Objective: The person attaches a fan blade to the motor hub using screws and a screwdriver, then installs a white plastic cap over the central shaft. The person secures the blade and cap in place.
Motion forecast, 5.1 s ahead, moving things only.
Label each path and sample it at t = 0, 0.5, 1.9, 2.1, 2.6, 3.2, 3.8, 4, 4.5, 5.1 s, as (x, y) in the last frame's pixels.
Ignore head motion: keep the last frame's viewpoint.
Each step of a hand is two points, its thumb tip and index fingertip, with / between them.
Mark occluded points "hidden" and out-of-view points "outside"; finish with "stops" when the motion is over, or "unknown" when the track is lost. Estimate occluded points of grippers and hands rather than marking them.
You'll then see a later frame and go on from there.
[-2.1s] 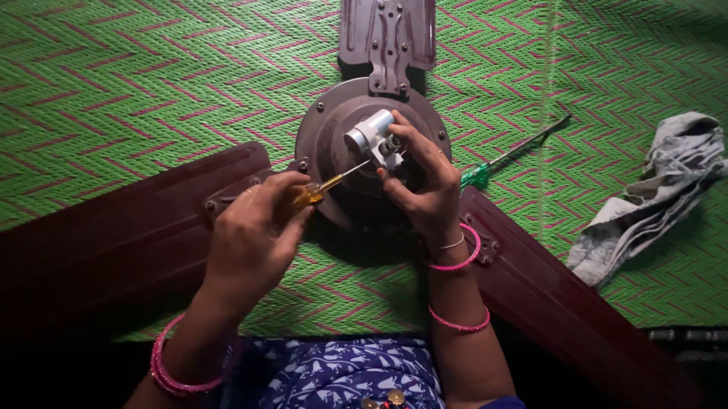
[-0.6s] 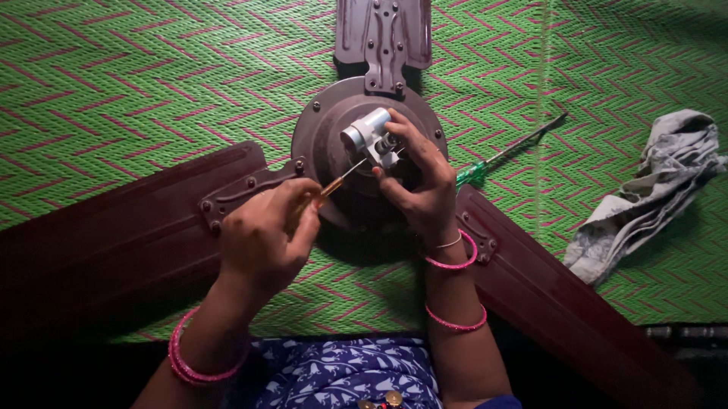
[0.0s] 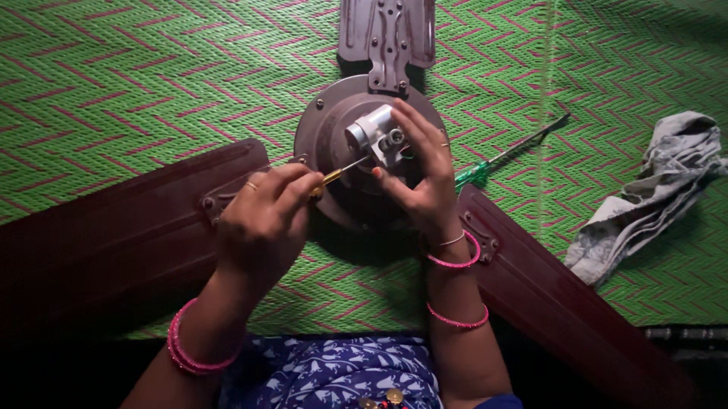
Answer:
left hand: (306, 194)/(314, 175) (315, 203)/(311, 181) (320, 203)/(317, 178) (317, 204)/(312, 179) (317, 194)/(315, 177) (320, 190)/(317, 169) (326, 191)/(315, 172) (321, 193)/(316, 175) (309, 189)/(302, 164) (305, 189)/(302, 154)
right hand: (377, 171)/(396, 112) (385, 170)/(401, 116) (386, 171)/(405, 117) (389, 170)/(405, 116) stops

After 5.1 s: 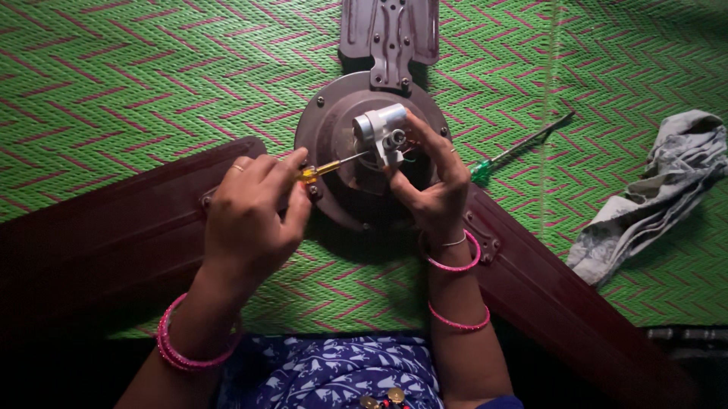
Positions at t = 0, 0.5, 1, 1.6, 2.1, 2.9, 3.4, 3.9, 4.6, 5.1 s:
yellow-handled screwdriver: (320, 170) (322, 179) (320, 177) (321, 179) (328, 181) (334, 179) (342, 176) (330, 181) (332, 180) (337, 182)
left hand: (304, 188)/(301, 152) (302, 201)/(311, 165) (319, 193)/(313, 164) (319, 193)/(313, 169) (321, 202)/(321, 176) (324, 196)/(331, 172) (326, 196)/(335, 175) (338, 190)/(313, 194) (334, 192)/(319, 183) (335, 194)/(319, 189)

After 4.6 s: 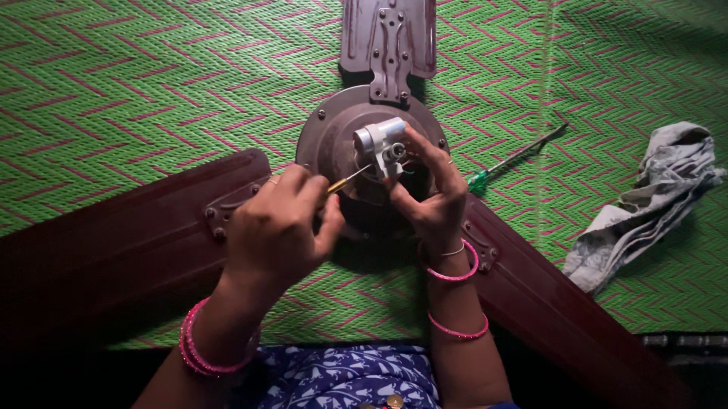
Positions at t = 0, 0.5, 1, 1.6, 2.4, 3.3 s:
left hand: (334, 201)/(319, 191) (335, 202)/(319, 198) (334, 201)/(315, 202) (333, 201)/(324, 192) (335, 194)/(316, 198) (332, 198)/(326, 175)

